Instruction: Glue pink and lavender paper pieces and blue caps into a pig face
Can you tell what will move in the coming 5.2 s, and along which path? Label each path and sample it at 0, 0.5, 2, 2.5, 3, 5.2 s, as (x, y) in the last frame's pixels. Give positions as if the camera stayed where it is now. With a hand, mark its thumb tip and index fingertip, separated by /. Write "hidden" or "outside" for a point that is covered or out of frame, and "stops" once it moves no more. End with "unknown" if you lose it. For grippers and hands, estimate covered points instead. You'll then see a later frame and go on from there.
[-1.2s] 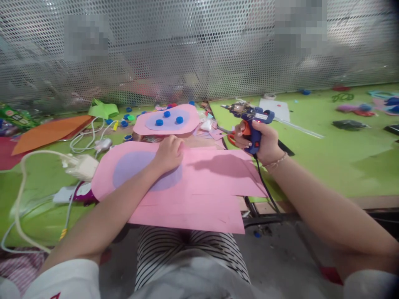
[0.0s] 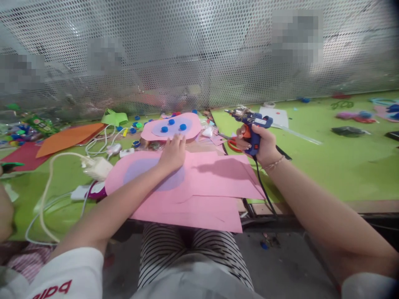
blue hot glue gun: (252, 125) (263, 118) (280, 145) (289, 138) (298, 130) hidden
pink and lavender paper oval with three blue caps: (172, 128) hidden (283, 183) (285, 179) (295, 182) (241, 189)
right hand: (251, 127)/(245, 133) (263, 122)/(255, 128) (274, 158)/(279, 169) (281, 148)/(283, 159) (287, 152)/(299, 149) unknown

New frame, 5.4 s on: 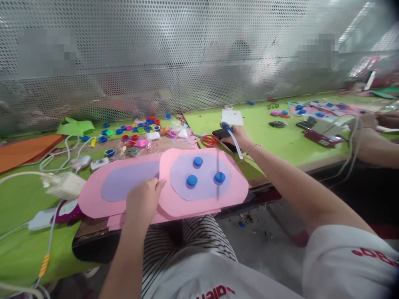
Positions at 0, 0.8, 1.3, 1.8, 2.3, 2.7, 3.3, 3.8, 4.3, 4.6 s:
blue hot glue gun: (228, 130) (226, 136) (210, 119) (234, 113) (283, 193) (262, 185) (253, 188) (247, 177) (263, 170) (263, 174)
pink and lavender paper oval with three blue caps: (202, 178) (191, 176) (198, 175) (214, 169) (227, 162) (236, 157) stops
black smartphone: (221, 135) (218, 134) (204, 122) stops
left hand: (162, 181)/(158, 192) (154, 182)/(149, 195) (159, 182)/(155, 194) (179, 173)/(178, 179) unknown
right hand: (221, 141)/(229, 134) (225, 146)/(232, 141) (207, 127)/(213, 124) (225, 121)/(227, 123) (277, 195)/(268, 199) (260, 183)/(250, 187) (247, 190)/(243, 189) (236, 189)/(236, 186) (256, 172)/(256, 171) (255, 179)/(252, 180)

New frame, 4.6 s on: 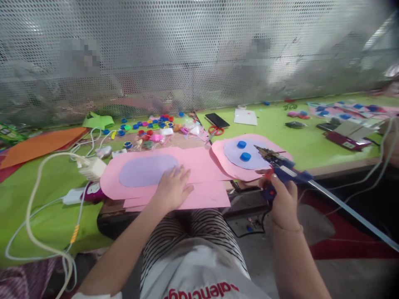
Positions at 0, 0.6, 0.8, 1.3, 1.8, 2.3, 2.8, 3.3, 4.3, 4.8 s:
blue hot glue gun: (279, 170) (264, 170) (263, 169) (270, 156) (289, 160) (284, 167) (242, 183) (240, 183) stops
pink and lavender paper oval with three blue caps: (249, 154) (249, 154) (251, 152) (240, 147) (246, 151) (242, 154) (238, 162) (241, 162) (236, 161) (236, 161)
left hand: (192, 186)/(190, 171) (203, 169)/(212, 168) (206, 154)/(220, 149) (199, 150)/(209, 138) (203, 147)/(208, 132) (201, 152)/(211, 143) (197, 154)/(208, 154) (209, 162)/(211, 153) (212, 167)/(215, 155) (208, 163)/(212, 153)
right hand: (269, 175)/(266, 176) (255, 175)/(250, 173) (253, 172)/(250, 173) (260, 159)/(255, 157) (292, 162)/(279, 161) (281, 170)/(269, 169) (235, 188)/(232, 186) (231, 189)/(229, 189) (231, 189)/(229, 185) (231, 186)/(228, 181)

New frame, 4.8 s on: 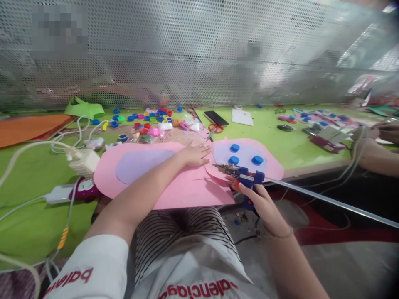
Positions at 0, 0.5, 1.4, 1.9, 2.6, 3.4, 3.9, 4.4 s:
blue hot glue gun: (246, 177) (254, 171) (264, 170) (252, 177) (266, 176) (276, 182) (269, 181) (229, 155)
pink and lavender paper oval with three blue caps: (242, 159) (240, 156) (238, 155) (242, 156) (244, 157) (243, 155) (240, 139) (238, 123)
left hand: (210, 160)/(213, 150) (204, 150)/(210, 150) (201, 151)/(206, 152) unknown
right hand: (238, 183)/(233, 178) (248, 176)/(243, 174) (260, 173)/(251, 172) (246, 183)/(243, 185) (254, 181)/(247, 181) (263, 189)/(258, 189) (256, 186)/(251, 187) (225, 163)/(229, 168)

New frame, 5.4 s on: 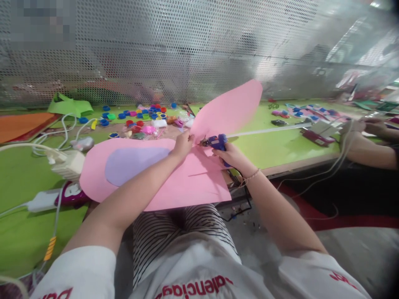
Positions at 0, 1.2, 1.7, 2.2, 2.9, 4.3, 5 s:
blue hot glue gun: (217, 144) (220, 151) (219, 156) (226, 163) (229, 171) (286, 197) (275, 190)
pink and lavender paper oval with three blue caps: (227, 112) (231, 116) (232, 118) (233, 117) (234, 118) (237, 153) (239, 153)
left hand: (192, 136)/(196, 135) (195, 136)/(198, 137) (195, 137)/(198, 139) (195, 137)/(196, 140) (196, 137)/(194, 142) (223, 176)/(223, 157) (224, 173)/(222, 156)
right hand: (214, 151)/(216, 154) (218, 160)/(218, 160) (221, 163)/(220, 163) (223, 171)/(223, 170) (229, 179)/(228, 178) (268, 202)/(267, 193) (261, 195)/(259, 191)

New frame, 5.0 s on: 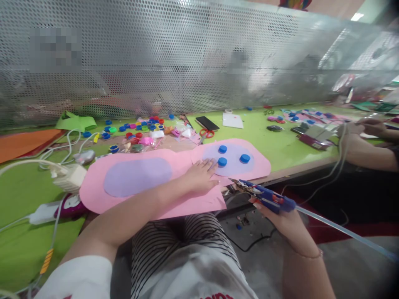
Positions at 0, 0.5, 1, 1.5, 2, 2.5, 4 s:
blue hot glue gun: (269, 198) (270, 197) (255, 161) (247, 156) stops
left hand: (219, 181)/(218, 164) (200, 164)/(202, 154) (197, 157)/(201, 147) (207, 195)/(205, 174) (207, 166)/(200, 152) (202, 147)/(195, 134) (173, 141)/(169, 134)
right hand: (255, 203)/(253, 199) (255, 202)/(254, 199) (243, 166)/(242, 167) (238, 159)/(237, 162) stops

